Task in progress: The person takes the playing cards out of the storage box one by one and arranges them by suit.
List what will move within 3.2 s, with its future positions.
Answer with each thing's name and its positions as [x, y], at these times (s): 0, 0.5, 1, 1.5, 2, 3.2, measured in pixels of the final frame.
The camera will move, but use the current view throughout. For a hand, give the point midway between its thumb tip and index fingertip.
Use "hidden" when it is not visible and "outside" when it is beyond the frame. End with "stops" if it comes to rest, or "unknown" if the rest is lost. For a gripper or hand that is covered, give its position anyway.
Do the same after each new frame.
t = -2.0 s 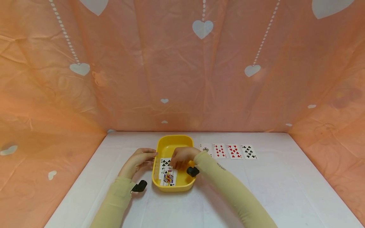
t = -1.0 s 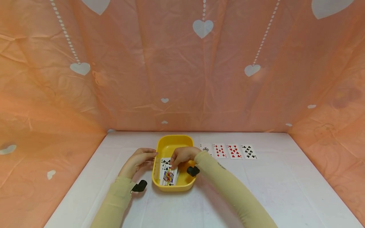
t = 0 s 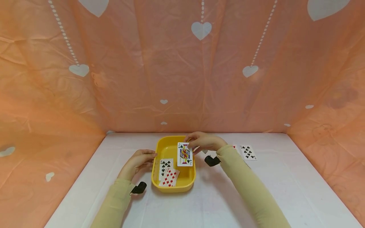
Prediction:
spades face card: hidden [206, 157] [210, 168] [209, 170] stops

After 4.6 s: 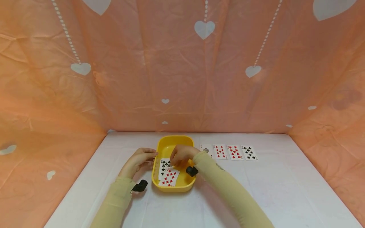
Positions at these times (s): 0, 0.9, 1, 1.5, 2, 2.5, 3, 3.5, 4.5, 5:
ten of diamonds card: [169, 177] [169, 176] [169, 176] [170, 175] [168, 168] [179, 155] [205, 149] [225, 167] [225, 170] [226, 171]
right hand: [168, 165] [169, 168] [170, 168] [171, 165] [172, 160] [180, 148] [206, 142] [224, 158] [225, 163] [225, 164]

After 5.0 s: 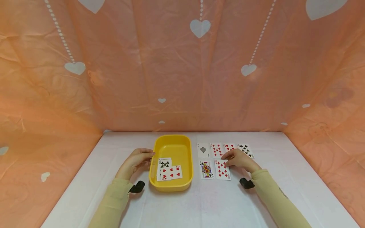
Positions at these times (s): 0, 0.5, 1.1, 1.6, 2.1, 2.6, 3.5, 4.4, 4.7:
right hand: [222, 163] [221, 163] [223, 162] [223, 154] [203, 139] [173, 142] [167, 169] [168, 180] [167, 178]

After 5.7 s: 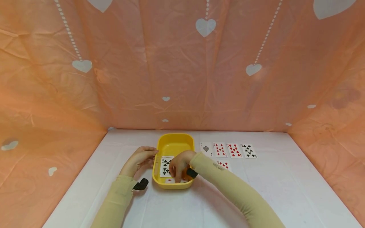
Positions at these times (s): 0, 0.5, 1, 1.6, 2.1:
six of hearts card: [177, 179] [176, 178] [174, 172] stops
right hand: [173, 181] [172, 178] [169, 169] [175, 170] [174, 169]

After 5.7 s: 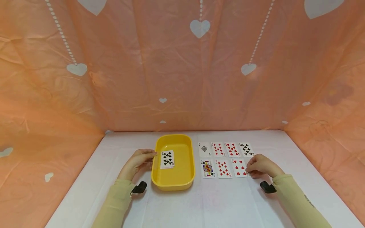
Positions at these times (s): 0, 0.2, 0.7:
right hand: [246, 170] [241, 157] [195, 135]

